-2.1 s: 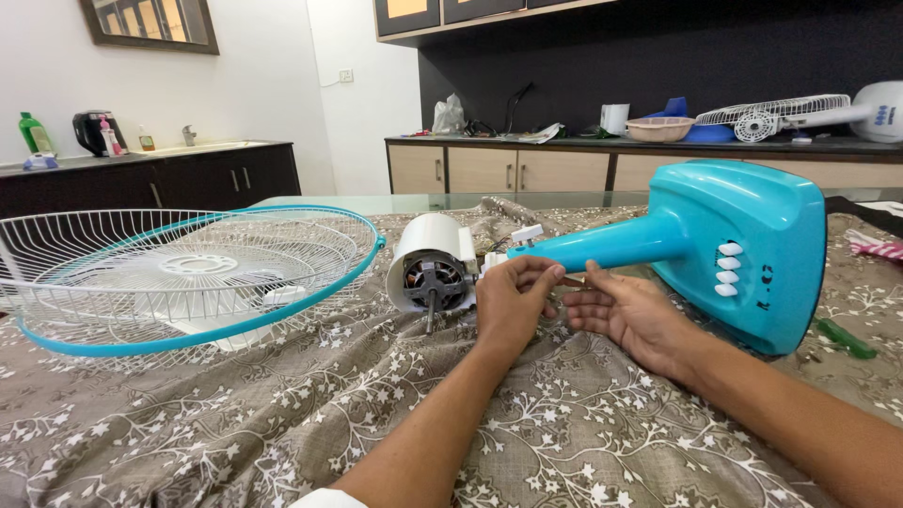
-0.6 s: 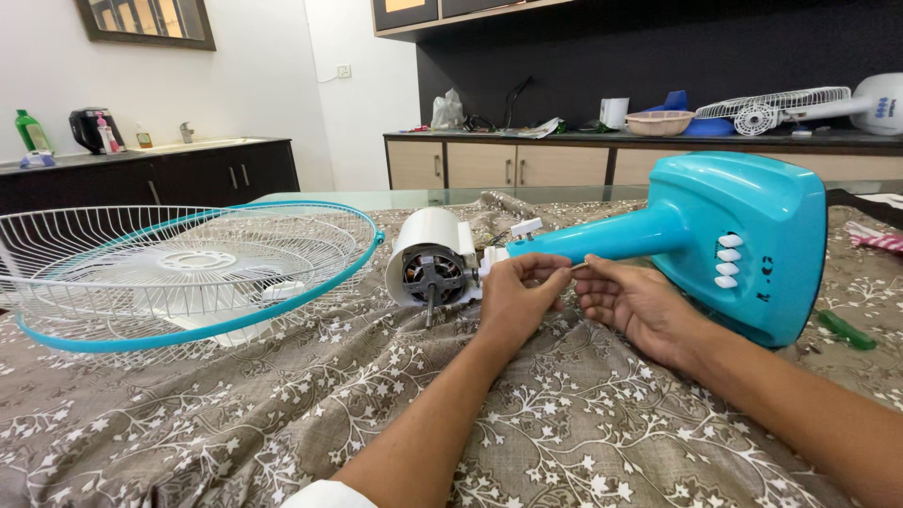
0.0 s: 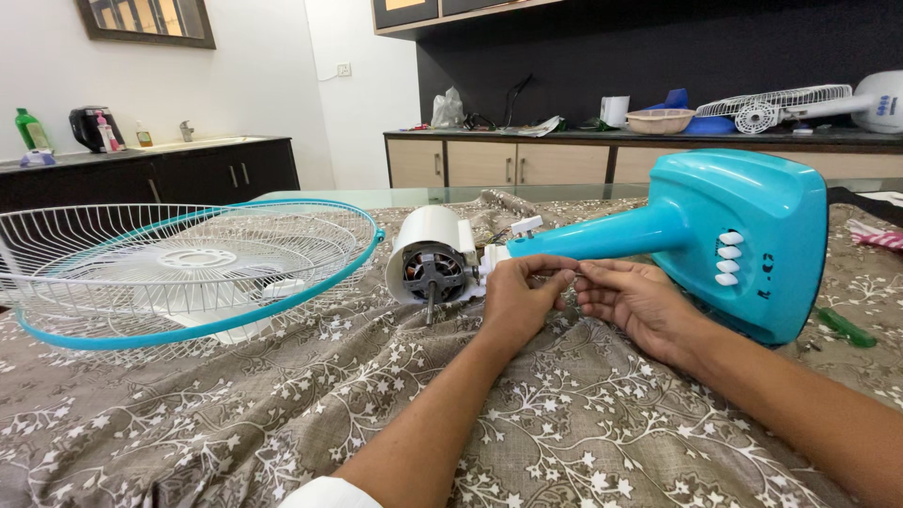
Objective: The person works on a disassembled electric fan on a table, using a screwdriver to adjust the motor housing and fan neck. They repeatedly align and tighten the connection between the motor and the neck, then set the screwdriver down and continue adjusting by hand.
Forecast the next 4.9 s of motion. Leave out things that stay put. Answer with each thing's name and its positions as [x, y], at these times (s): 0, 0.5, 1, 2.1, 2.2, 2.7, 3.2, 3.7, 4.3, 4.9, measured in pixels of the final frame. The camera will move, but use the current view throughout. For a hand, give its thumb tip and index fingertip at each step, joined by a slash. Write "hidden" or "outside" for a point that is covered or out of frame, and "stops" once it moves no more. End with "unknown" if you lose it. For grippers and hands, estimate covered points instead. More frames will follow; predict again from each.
small metal bolt: [578, 272] [572, 270] [609, 288] hidden hidden hidden hidden hidden hidden hidden
left hand: [571, 274]/[573, 267] [562, 259]/[559, 271] [534, 262]/[548, 255] [513, 255]/[531, 257] stops
right hand: [592, 266]/[581, 273] [586, 277]/[572, 268] [597, 262]/[582, 269] [531, 225]/[527, 213] [529, 227]/[523, 212] [528, 229]/[532, 215] [516, 204]/[526, 210] [525, 221]/[524, 209] [575, 208]/[535, 200] [533, 223]/[532, 201]

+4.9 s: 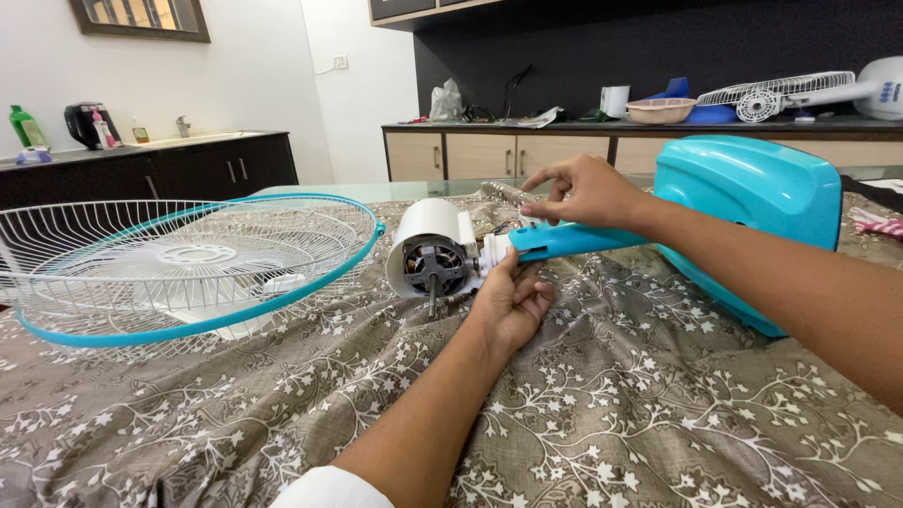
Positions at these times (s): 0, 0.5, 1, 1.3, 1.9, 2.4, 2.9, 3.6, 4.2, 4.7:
right hand: [531, 217]/[530, 195] [542, 221]/[511, 198] [552, 217]/[500, 191] [571, 206]/[517, 188] [567, 207]/[525, 191] [564, 202]/[506, 186] [543, 227]/[523, 214] [536, 229]/[516, 214] [523, 211]/[510, 193] [524, 223]/[513, 203]

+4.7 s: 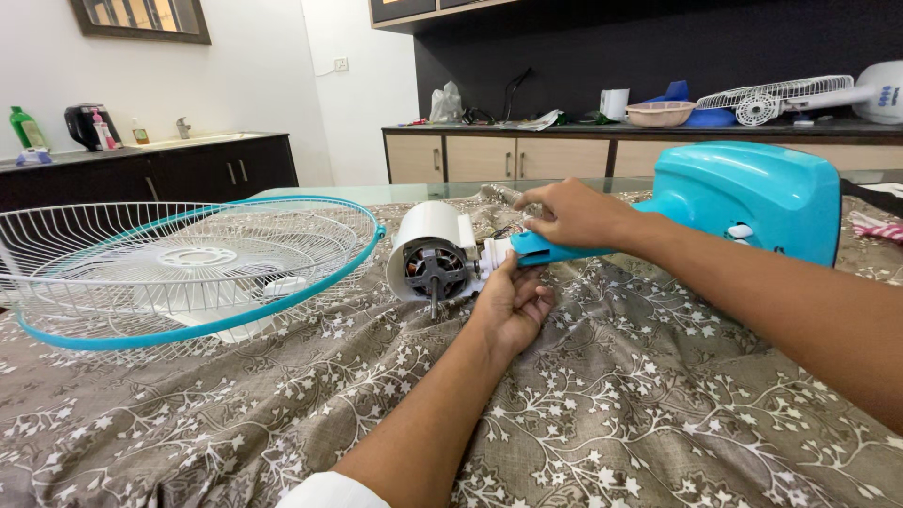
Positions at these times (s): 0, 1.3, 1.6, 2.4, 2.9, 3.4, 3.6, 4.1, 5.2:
right hand: [526, 226]/[516, 206] [535, 215]/[521, 220] [529, 226]/[512, 229] [534, 220]/[523, 226] [532, 224]/[516, 225] [530, 229]/[517, 225] [530, 229]/[517, 224] [521, 228]/[511, 222] [525, 229]/[523, 221]

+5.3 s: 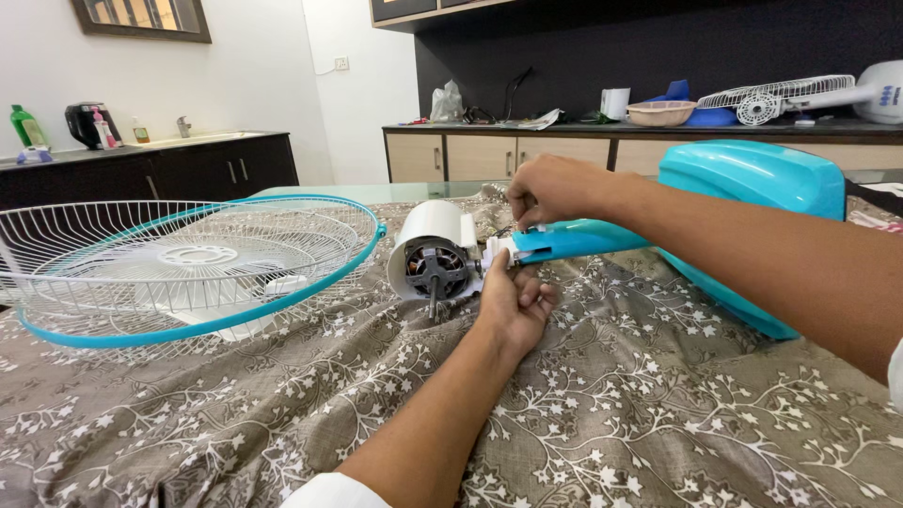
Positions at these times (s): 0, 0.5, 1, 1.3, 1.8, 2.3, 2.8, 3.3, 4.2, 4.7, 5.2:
turquoise fan stand with base: [700, 224] [708, 221] [713, 221] [705, 224] [702, 225] [698, 193] [686, 181] [688, 182] [679, 179] [686, 165] [700, 195]
white wing knob: [540, 226] [536, 223] [538, 222] [539, 222] [538, 218] [532, 213] [529, 206] [528, 207] [521, 207] [518, 204] [533, 214]
small metal bolt: [521, 229] [516, 227] [512, 226] [511, 192] [619, 260] hidden hidden hidden hidden hidden hidden
left hand: [503, 250]/[529, 256] [498, 249]/[528, 254] [505, 249]/[529, 255] [497, 241]/[530, 254] [491, 240]/[526, 250] [495, 239]/[517, 243] [490, 234]/[513, 235] [489, 233]/[516, 235] [495, 236]/[525, 229] [495, 237]/[525, 234] [507, 247]/[532, 251]
right hand: [526, 229]/[526, 218] [529, 220]/[526, 215] [524, 226]/[510, 222] [520, 172]/[516, 183] [608, 215]/[615, 246] [614, 188]/[626, 219] [621, 178]/[620, 207] [620, 178]/[620, 210] [612, 180]/[617, 212] [607, 173]/[618, 204] [613, 188]/[626, 221]

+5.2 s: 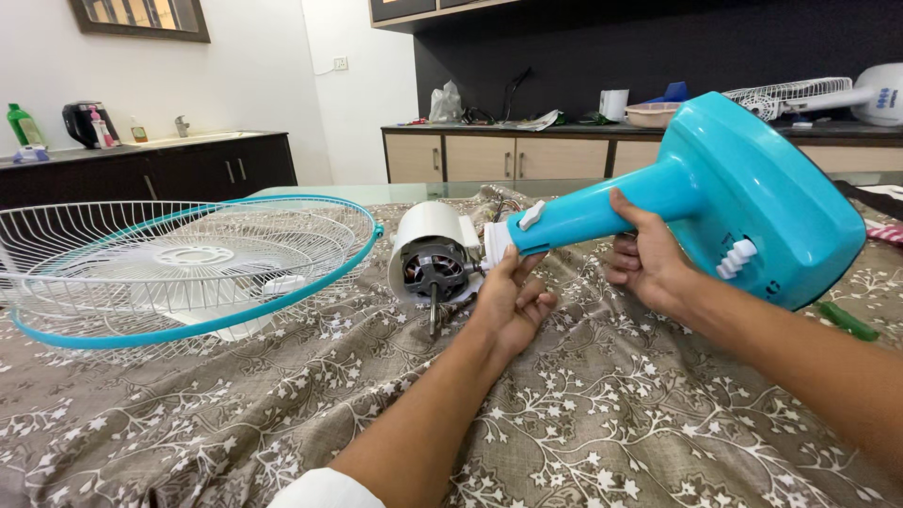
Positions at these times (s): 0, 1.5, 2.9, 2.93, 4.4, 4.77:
turquoise fan stand with base: [700, 195] [680, 219] stops
right hand: [612, 188]/[625, 221] [526, 218]/[548, 217] [540, 220]/[518, 224] [539, 218]/[518, 223] [528, 224]/[565, 211] [528, 231]/[567, 213]

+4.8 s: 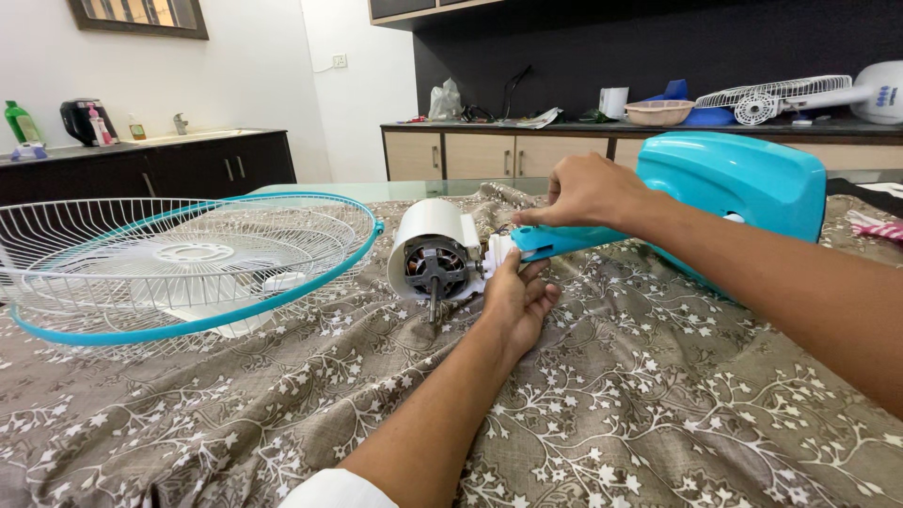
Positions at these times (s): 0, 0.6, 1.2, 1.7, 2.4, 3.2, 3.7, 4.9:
left hand: [511, 251]/[533, 253] [511, 253]/[533, 256] [493, 243]/[524, 252] [501, 247]/[522, 251] stops
right hand: [529, 228]/[568, 210] [550, 214]/[521, 221] [590, 266]/[578, 211] [583, 252]/[597, 222] [533, 218]/[526, 205] [545, 217]/[526, 205] [546, 222]/[530, 204] [589, 259]/[585, 211]

